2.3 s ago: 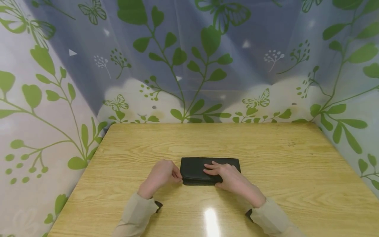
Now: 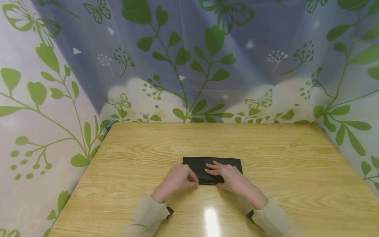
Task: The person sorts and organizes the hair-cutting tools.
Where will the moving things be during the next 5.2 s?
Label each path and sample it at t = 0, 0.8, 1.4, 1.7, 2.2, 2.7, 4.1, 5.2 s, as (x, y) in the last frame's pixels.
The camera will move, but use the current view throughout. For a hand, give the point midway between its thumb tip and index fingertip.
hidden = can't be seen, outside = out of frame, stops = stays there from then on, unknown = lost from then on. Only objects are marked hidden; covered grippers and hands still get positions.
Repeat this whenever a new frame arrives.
left hand: (197, 181) (198, 180) (206, 181) (211, 181) (213, 181) (211, 179) (212, 167) (211, 166)
right hand: (211, 174) (211, 174) (211, 174) (211, 175) (211, 176) (210, 179) (219, 181) (227, 181)

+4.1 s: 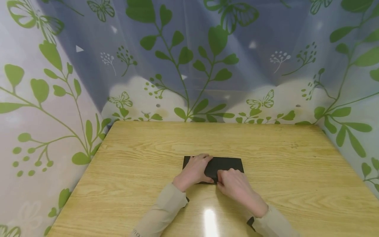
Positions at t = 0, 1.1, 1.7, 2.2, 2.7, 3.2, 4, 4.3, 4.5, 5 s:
right hand: (220, 180) (228, 181) (231, 181) (235, 182) (240, 180) (243, 179) (246, 173) (245, 170) (244, 168) (243, 163)

